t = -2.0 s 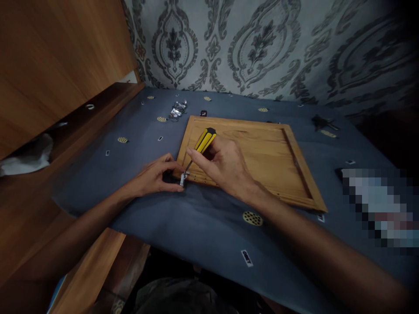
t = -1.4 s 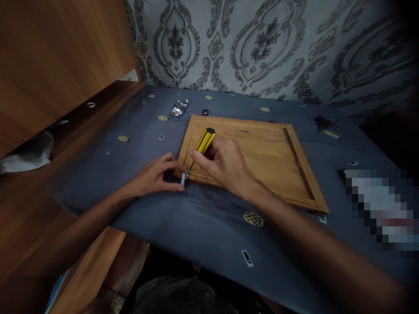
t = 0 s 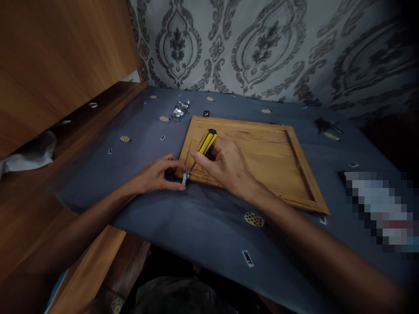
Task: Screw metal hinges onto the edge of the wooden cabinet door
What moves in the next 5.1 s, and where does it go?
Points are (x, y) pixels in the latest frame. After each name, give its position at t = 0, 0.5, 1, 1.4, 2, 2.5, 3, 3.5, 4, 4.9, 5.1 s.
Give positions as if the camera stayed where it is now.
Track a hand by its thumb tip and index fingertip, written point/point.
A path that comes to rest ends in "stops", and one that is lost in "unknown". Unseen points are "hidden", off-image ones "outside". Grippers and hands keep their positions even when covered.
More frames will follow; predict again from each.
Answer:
yellow and black screwdriver: (203, 148) (205, 147) (203, 148) (196, 155) (194, 153) (201, 146) (199, 148) (196, 147) (190, 142) stops
right hand: (189, 152)/(194, 155) (189, 148)/(204, 157) (187, 150)/(201, 159) (183, 158)/(193, 165) (178, 159)/(190, 163) (183, 152)/(192, 156) (182, 155)/(193, 159) (177, 152)/(188, 153) (179, 147)/(186, 148) (180, 148)/(191, 146) (182, 148)/(186, 145)

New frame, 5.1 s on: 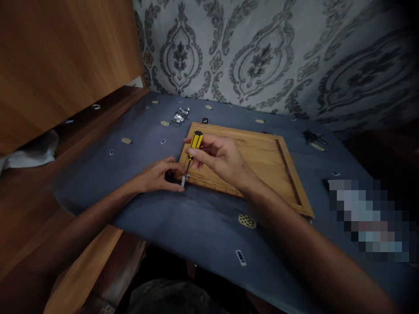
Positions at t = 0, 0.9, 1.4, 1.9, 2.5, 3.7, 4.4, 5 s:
yellow and black screwdriver: (194, 147) (194, 148) (199, 150) (204, 146) (201, 147) (213, 137) (203, 143) (206, 141)
right hand: (185, 151)/(188, 149) (181, 153)/(195, 156) (191, 147)/(199, 154) (194, 142)/(205, 152) (192, 145)/(204, 154) (199, 137)/(210, 144) (194, 138)/(198, 141) (196, 139)/(200, 145)

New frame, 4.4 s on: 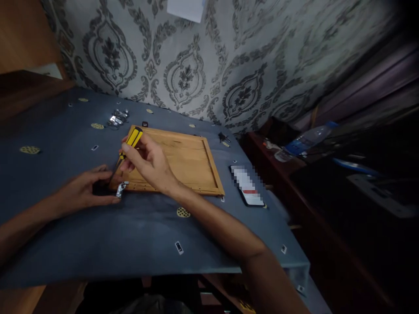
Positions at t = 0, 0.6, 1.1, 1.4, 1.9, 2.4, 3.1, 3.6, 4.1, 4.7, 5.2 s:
yellow and black screwdriver: (129, 147) (130, 144) (129, 146) (128, 147) (124, 153) (122, 153) (131, 147) (129, 152) (126, 153) (122, 154) (130, 150)
right hand: (116, 141)/(124, 144) (115, 142)/(127, 149) (115, 147)/(130, 154) (114, 149)/(131, 157) (106, 157)/(126, 159) (104, 163)/(123, 162) (115, 148)/(132, 154) (114, 155)/(129, 159) unknown

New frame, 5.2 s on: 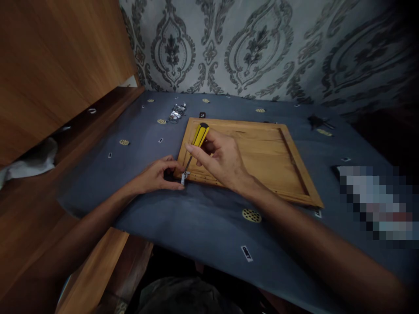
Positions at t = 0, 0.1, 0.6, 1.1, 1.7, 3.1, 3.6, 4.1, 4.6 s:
yellow and black screwdriver: (198, 142) (197, 142) (195, 145) (181, 147) (188, 142) (189, 145) (188, 144) (189, 147) (194, 139)
right hand: (184, 145)/(193, 150) (183, 145)/(192, 151) (179, 150)/(189, 150) (176, 163)/(177, 159) (172, 147)/(188, 150) (172, 152)/(184, 152) (175, 155)/(180, 148) (172, 158)/(187, 159) (178, 142)/(189, 148)

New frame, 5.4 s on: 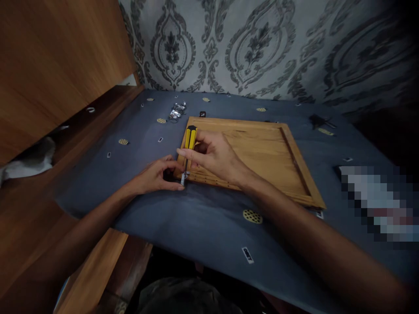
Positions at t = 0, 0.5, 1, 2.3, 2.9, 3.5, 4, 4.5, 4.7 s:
yellow and black screwdriver: (189, 144) (192, 145) (212, 120) (188, 146) (190, 148) (194, 140) (192, 144) stops
right hand: (176, 152)/(185, 152) (181, 157)/(186, 156) (187, 129)/(197, 133) (176, 157)/(183, 156) (175, 158)/(191, 160) (179, 145)/(187, 150) (178, 149)/(188, 154) (178, 157)/(180, 153) (180, 160)/(178, 153)

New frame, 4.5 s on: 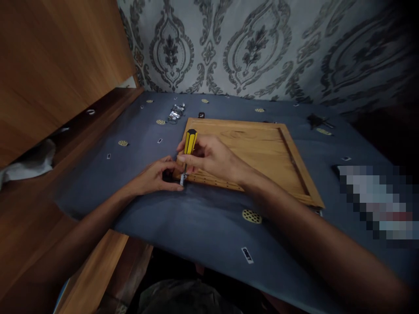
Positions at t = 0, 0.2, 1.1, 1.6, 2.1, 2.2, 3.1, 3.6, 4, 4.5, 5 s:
yellow and black screwdriver: (189, 147) (190, 147) (201, 128) (189, 144) (187, 146) (189, 147) (203, 129) (191, 144) (191, 145) (196, 147) (194, 147)
right hand: (177, 158)/(179, 154) (179, 161)/(177, 154) (185, 133)/(196, 142) (176, 148)/(185, 154) (174, 154)/(184, 159) (175, 160)/(184, 158) (183, 136)/(194, 142) (178, 151)/(188, 154) (179, 152)/(190, 155) (178, 157)/(183, 152) (185, 153)/(188, 151)

